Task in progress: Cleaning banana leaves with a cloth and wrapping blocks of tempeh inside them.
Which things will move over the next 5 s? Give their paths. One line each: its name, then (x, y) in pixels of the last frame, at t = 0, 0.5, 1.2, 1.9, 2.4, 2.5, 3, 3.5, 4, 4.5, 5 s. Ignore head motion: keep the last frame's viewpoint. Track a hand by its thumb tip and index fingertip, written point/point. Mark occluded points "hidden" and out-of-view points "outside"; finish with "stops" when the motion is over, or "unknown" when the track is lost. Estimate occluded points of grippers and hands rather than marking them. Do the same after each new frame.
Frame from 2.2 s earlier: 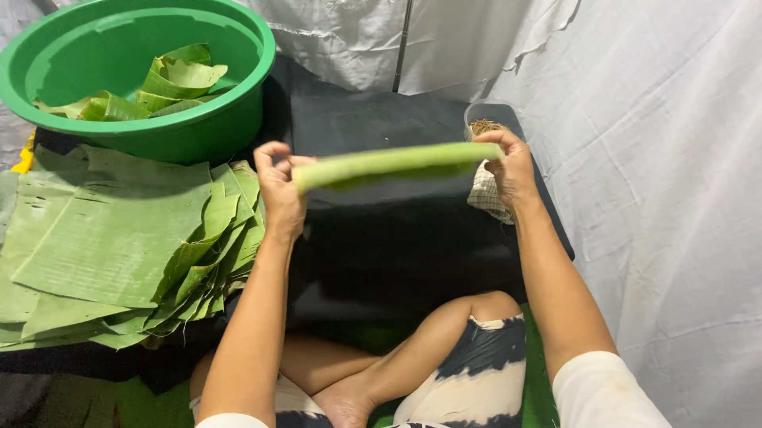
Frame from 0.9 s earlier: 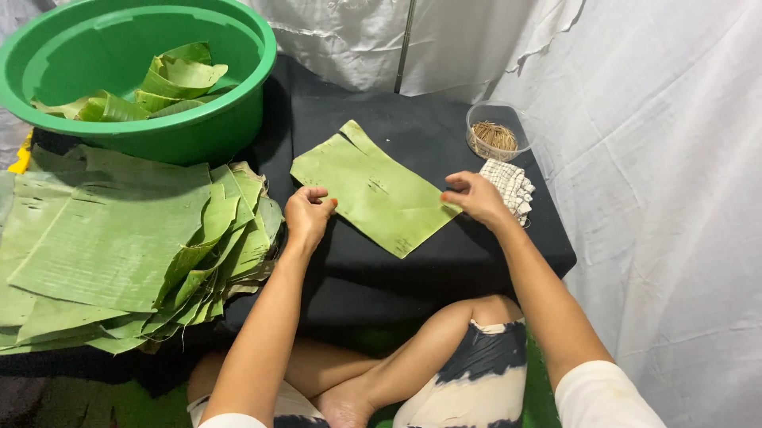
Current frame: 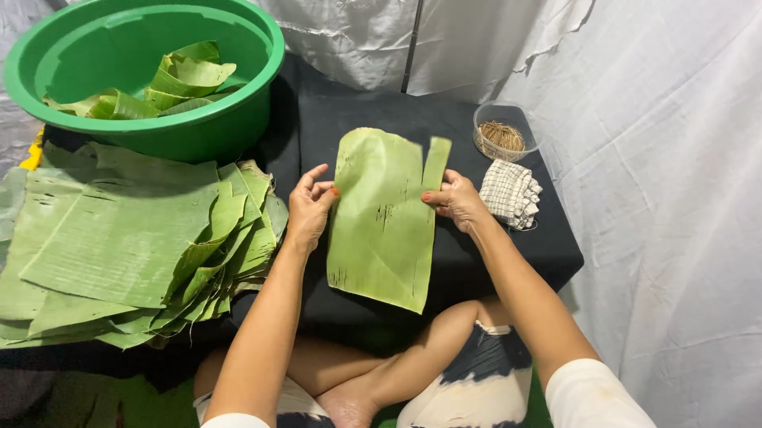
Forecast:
banana leaf piece with torn edge strip: (383, 218) (387, 208) (387, 222) (382, 217) (401, 208) (401, 208) (393, 208) (398, 210) (405, 220) (402, 212) (395, 198)
left hand: (339, 194)/(326, 166) (354, 212)/(355, 193) (344, 204)/(360, 185) (337, 201)/(358, 179) (351, 212)/(362, 186) (356, 207)/(362, 184) (351, 199)/(352, 182) (347, 210)/(353, 183) (355, 208)/(357, 194) (354, 213)/(356, 192) (346, 202)/(350, 184)
right hand: (419, 199)/(428, 175) (428, 184)/(433, 174) (459, 151)/(445, 156) (417, 182)/(412, 178) (423, 178)/(425, 168) (424, 181)/(425, 170) (434, 166)/(451, 142) (429, 180)/(429, 169) (420, 192)/(416, 170) (429, 202)/(424, 192) (438, 200)/(428, 182)

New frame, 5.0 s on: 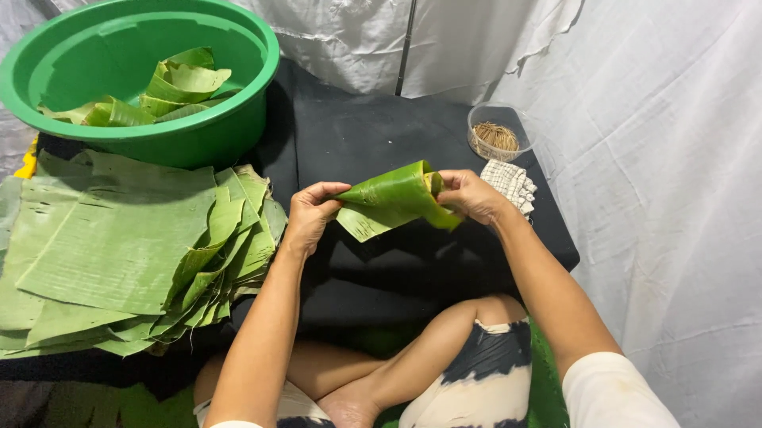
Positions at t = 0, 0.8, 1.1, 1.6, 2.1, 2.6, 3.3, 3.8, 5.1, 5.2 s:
banana leaf piece with torn edge strip: (393, 200) (395, 205) (384, 166) (389, 177) (401, 183) (414, 198) (408, 157) (391, 173) (400, 163) (399, 163)
left hand: (344, 204)/(348, 186) (378, 246)/(387, 215) (362, 226)/(377, 189) (400, 247)/(394, 216) (409, 254)/(400, 225) (410, 252)/(412, 233) (399, 214)/(372, 171) (407, 208)/(351, 147) (428, 188)/(415, 176) (420, 187)/(407, 174)
right hand: (436, 201)/(425, 183) (426, 170)/(400, 161) (430, 126)/(453, 76) (410, 161)/(402, 147) (410, 170)/(407, 137) (409, 174)/(401, 142) (409, 166)/(434, 142) (415, 170)/(410, 165) (421, 205)/(423, 172) (415, 210)/(420, 167)

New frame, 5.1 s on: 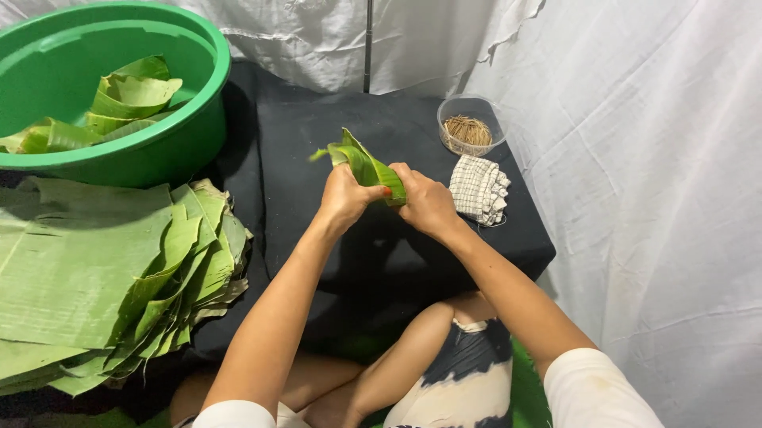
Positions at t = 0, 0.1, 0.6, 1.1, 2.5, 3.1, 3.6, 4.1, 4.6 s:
banana leaf piece with torn edge strip: (367, 166) (365, 167) (364, 163) (383, 163) (406, 142) (406, 141) (400, 144) (393, 143) (386, 141)
left hand: (396, 191)/(383, 179) (388, 191)/(375, 177) (383, 183)/(333, 124) (397, 180)/(404, 165) (414, 141)/(412, 134) (416, 142)/(414, 136) (418, 144)/(416, 137) (415, 150)/(415, 142) (410, 150)/(410, 142)
right hand: (393, 208)/(392, 174) (386, 214)/(388, 169) (398, 187)/(396, 163) (415, 179)/(411, 160) (456, 149)/(455, 147) (457, 154)/(462, 155) (439, 150)/(437, 145) (430, 150)/(429, 148) (420, 150)/(419, 148)

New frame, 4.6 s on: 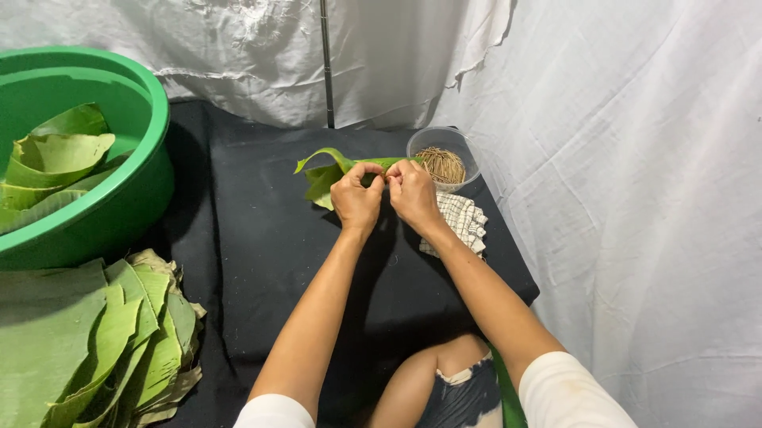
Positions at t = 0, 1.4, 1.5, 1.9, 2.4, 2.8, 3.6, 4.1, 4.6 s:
banana leaf piece with torn edge strip: (352, 174) (349, 182) (349, 181) (336, 181) (354, 176) (359, 185) (374, 177) (372, 174) (382, 172)
left hand: (379, 182)/(379, 174) (374, 187)/(372, 182) (375, 189)/(373, 183) (379, 188)/(378, 185) (390, 180)/(390, 176) (392, 184)/(391, 178) (389, 165)/(383, 159) (390, 171)/(388, 162) (396, 167)/(395, 158)
right hand: (390, 181)/(390, 178) (396, 184)/(391, 182) (394, 184)/(390, 182) (389, 186)/(388, 183) (400, 178)/(397, 172) (404, 183)/(401, 179) (406, 181)/(406, 178) (403, 178)/(403, 174) (423, 168)/(421, 158)

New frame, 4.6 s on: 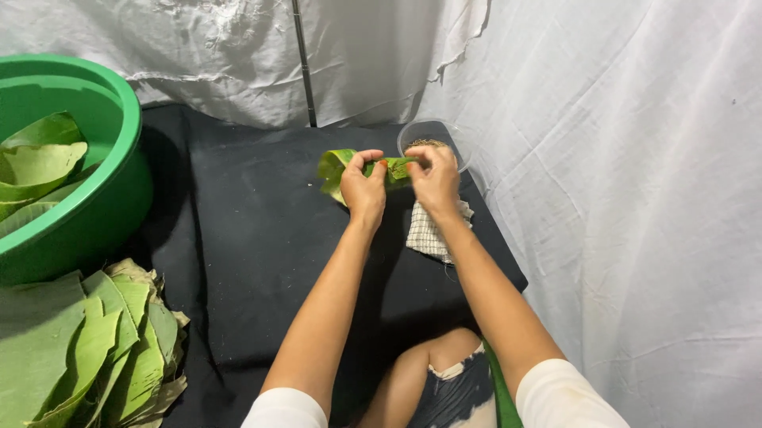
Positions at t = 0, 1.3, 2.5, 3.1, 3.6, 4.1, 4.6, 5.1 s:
banana leaf piece with torn edge strip: (370, 171) (361, 173) (326, 202) (303, 224) (269, 235) (265, 234) (272, 227) (293, 258)
left hand: (384, 166)/(383, 157) (355, 186)/(353, 141) (305, 195)/(275, 158) (269, 221)/(270, 211) (277, 257)/(195, 208) (300, 272)/(215, 207) (283, 252)/(257, 212) (285, 295)/(271, 237)
right hand: (412, 165)/(409, 156) (407, 193)/(404, 173) (377, 236)/(387, 200) (341, 258)/(346, 218) (318, 273)/(325, 227) (307, 275)/(324, 233) (293, 287)/(307, 244) (341, 209)/(326, 194)

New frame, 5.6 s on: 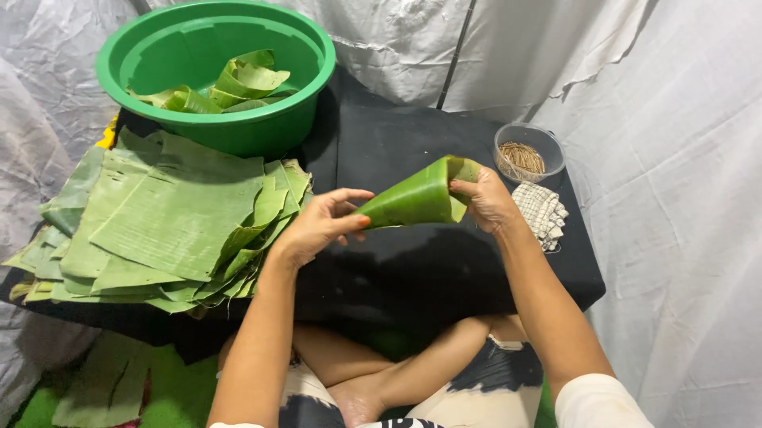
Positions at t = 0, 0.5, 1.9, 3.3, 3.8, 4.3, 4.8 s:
banana leaf piece with torn edge strip: (423, 195) (350, 134) (280, 79) (272, 72) stops
wide pale banana leaf sheet: (181, 209) (181, 209) (181, 209) (181, 209) (193, 229) (211, 228) (293, 216)
left hand: (366, 222)/(369, 193) (262, 146)/(266, 145) (225, 57)/(229, 60) (174, 211)/(148, 191) (145, 230)/(144, 225) (140, 241)/(138, 215) (231, 235)/(243, 204)
right hand: (444, 181)/(448, 170) (396, 140)/(401, 123) (325, 85)/(331, 75) (246, 258)/(244, 259) (256, 250)/(259, 209) (290, 241)/(283, 207) (363, 229)/(357, 194)

